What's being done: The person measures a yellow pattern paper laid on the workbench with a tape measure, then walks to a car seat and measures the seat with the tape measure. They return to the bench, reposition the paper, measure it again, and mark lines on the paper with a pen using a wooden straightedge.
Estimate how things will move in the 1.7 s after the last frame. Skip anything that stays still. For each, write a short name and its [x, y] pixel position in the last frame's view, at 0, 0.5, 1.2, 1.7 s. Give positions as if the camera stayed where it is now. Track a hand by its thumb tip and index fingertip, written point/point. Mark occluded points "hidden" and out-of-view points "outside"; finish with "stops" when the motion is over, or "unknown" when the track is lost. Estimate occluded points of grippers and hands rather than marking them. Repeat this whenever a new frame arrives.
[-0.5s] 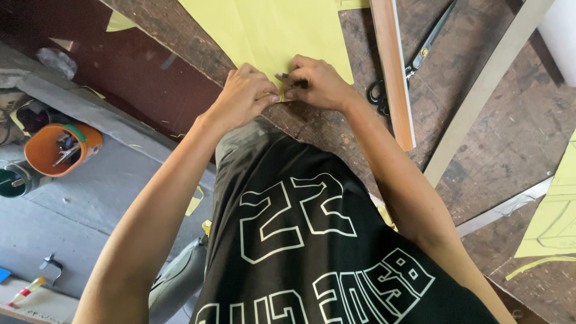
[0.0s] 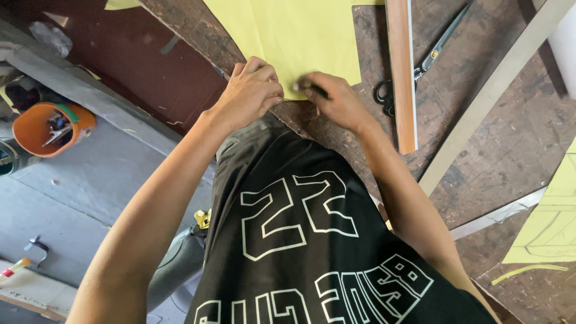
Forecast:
dark marking pen: [314, 88] [302, 102] [333, 85] hidden
left hand: [285, 101]/[285, 97] [272, 111]/[276, 106] [275, 122]/[275, 108] [206, 71]/[208, 56]
right hand: [299, 87]/[291, 74] [289, 99]/[286, 94] [341, 80]/[334, 68] [382, 82]/[415, 71]

